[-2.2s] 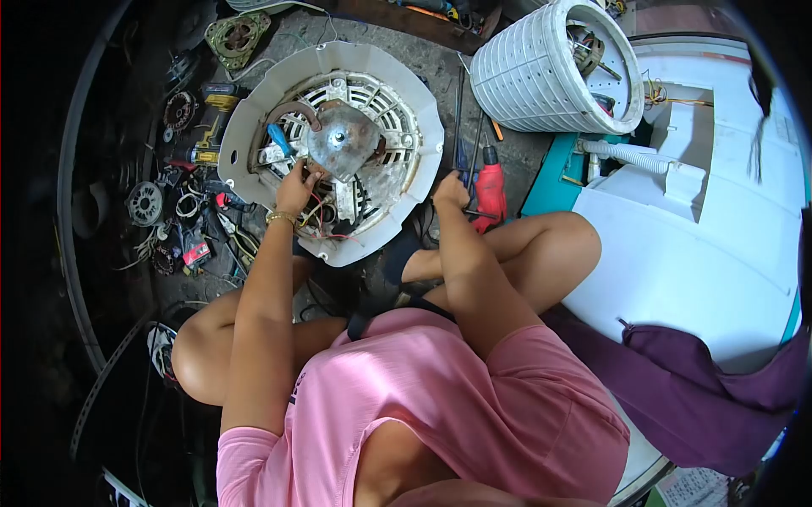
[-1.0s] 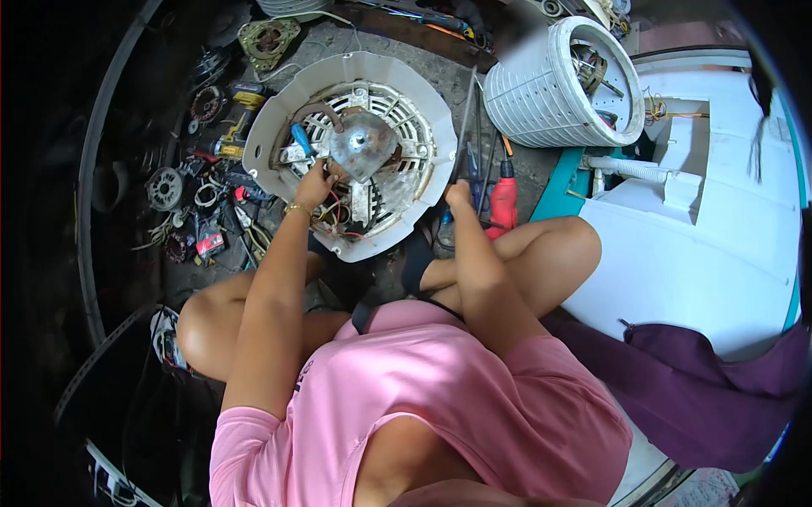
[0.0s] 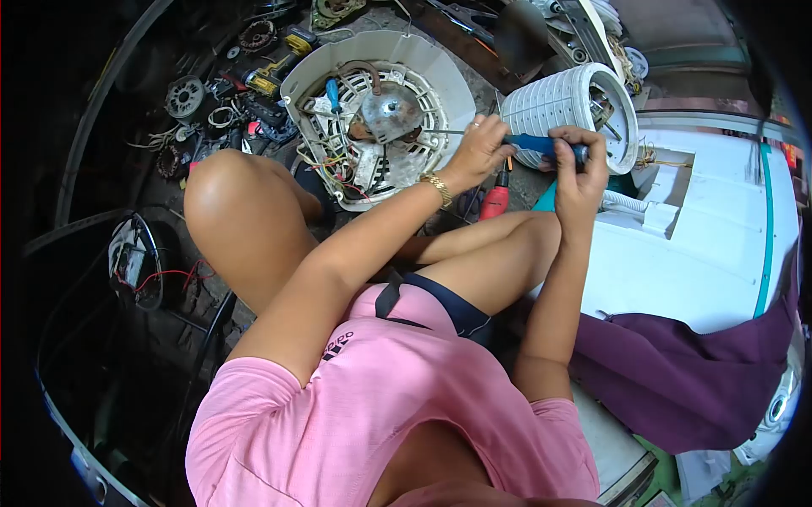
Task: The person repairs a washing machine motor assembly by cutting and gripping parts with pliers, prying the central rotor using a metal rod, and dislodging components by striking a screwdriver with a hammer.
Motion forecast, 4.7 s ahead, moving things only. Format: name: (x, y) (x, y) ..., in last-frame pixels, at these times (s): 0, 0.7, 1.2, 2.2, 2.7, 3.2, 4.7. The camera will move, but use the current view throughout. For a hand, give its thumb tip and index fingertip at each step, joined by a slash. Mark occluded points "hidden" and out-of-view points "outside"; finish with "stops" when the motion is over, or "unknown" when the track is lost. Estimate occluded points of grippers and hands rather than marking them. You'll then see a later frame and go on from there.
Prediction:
long screwdriver with dark blue handle: (510, 138) (491, 127) (483, 108) (497, 69) (491, 78) (493, 84) (479, 82)
left hand: (513, 150)/(509, 139) (492, 134)/(487, 127) (484, 119)/(480, 115) (500, 95)/(497, 86) (488, 95)/(479, 91) (492, 106)/(480, 87) (285, 39)/(295, 14)
right hand: (558, 140)/(565, 138) (523, 119)/(532, 120) (552, 78)/(525, 90) (533, 45)/(522, 58) (535, 48)/(517, 62) (537, 54)/(516, 68) (548, 52)/(505, 56)

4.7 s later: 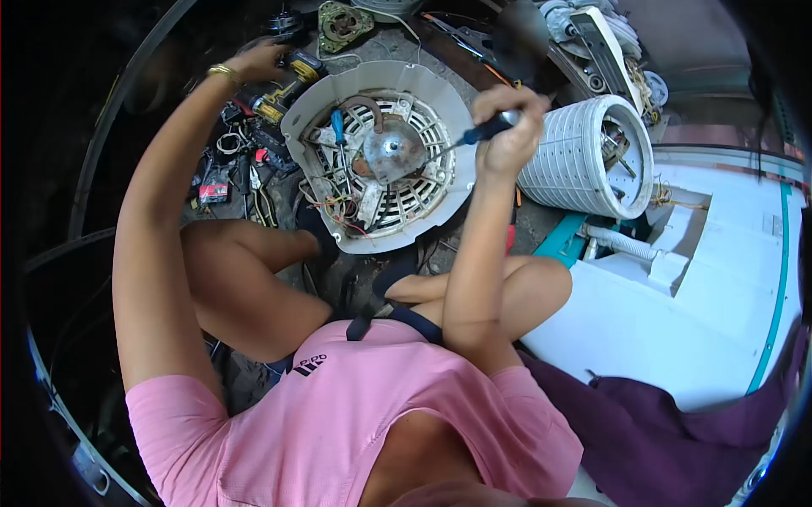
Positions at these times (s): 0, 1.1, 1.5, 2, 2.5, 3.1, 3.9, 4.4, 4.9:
long screwdriver with dark blue handle: (467, 138) (486, 140) (499, 159) (482, 139) (486, 143) (480, 140) (491, 158) (499, 149) (519, 187)
left hand: (279, 76)/(290, 47) (494, 151)/(487, 146) (489, 165)/(492, 145) (481, 147)/(478, 116) (483, 157)/(480, 130) (492, 152)/(486, 115) (425, 165)/(433, 160) (427, 158)/(425, 154) (372, 99)/(372, 100)
right hand: (545, 103)/(495, 107) (518, 99)/(494, 110) (556, 116)/(522, 134) (548, 104)/(500, 117) (517, 117)/(536, 119) (510, 126)/(503, 111) (526, 147)/(543, 132) (576, 163)/(563, 135) (694, 293)/(654, 225)

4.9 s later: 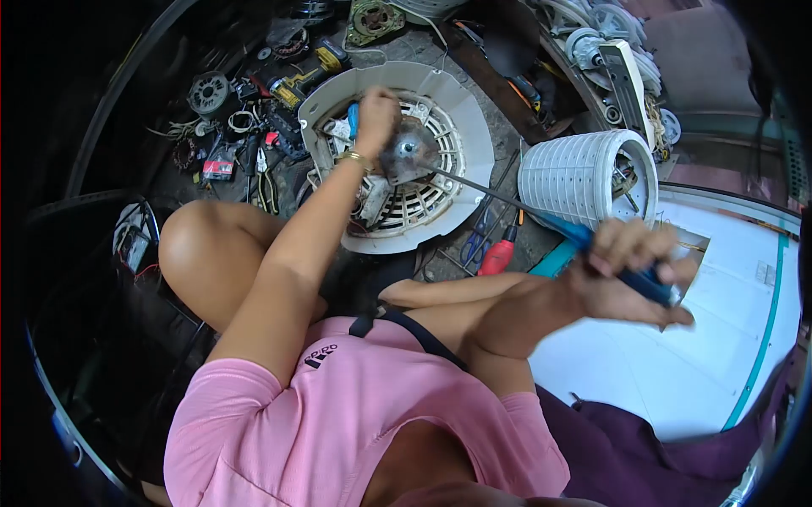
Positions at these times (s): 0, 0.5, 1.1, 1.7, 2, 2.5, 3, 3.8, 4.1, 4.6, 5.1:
long screwdriver with dark blue handle: (546, 218) (392, 151) (374, 150) (371, 108) (382, 121) (367, 126) (376, 135) (370, 129) (379, 128) (373, 115) (357, 126)
left hand: (397, 100)/(396, 100) (369, 172)/(353, 161) (368, 168)/(356, 162) (353, 138)/(360, 129) (362, 129)/(378, 106) (389, 137)/(376, 124) (395, 153)/(392, 133) (376, 134)/(375, 112) (387, 145)/(388, 125) (385, 129)/(375, 103) (371, 133)/(369, 110)
right hand: (689, 336)/(665, 273) (449, 132)/(427, 127) (408, 123)/(395, 129) (383, 86)/(368, 89) (389, 61)/(366, 93) (363, 70)/(356, 92) (367, 72)/(387, 99) (357, 68)/(374, 79) (386, 53)/(367, 81) (384, 59)/(375, 93) (358, 73)/(369, 90)

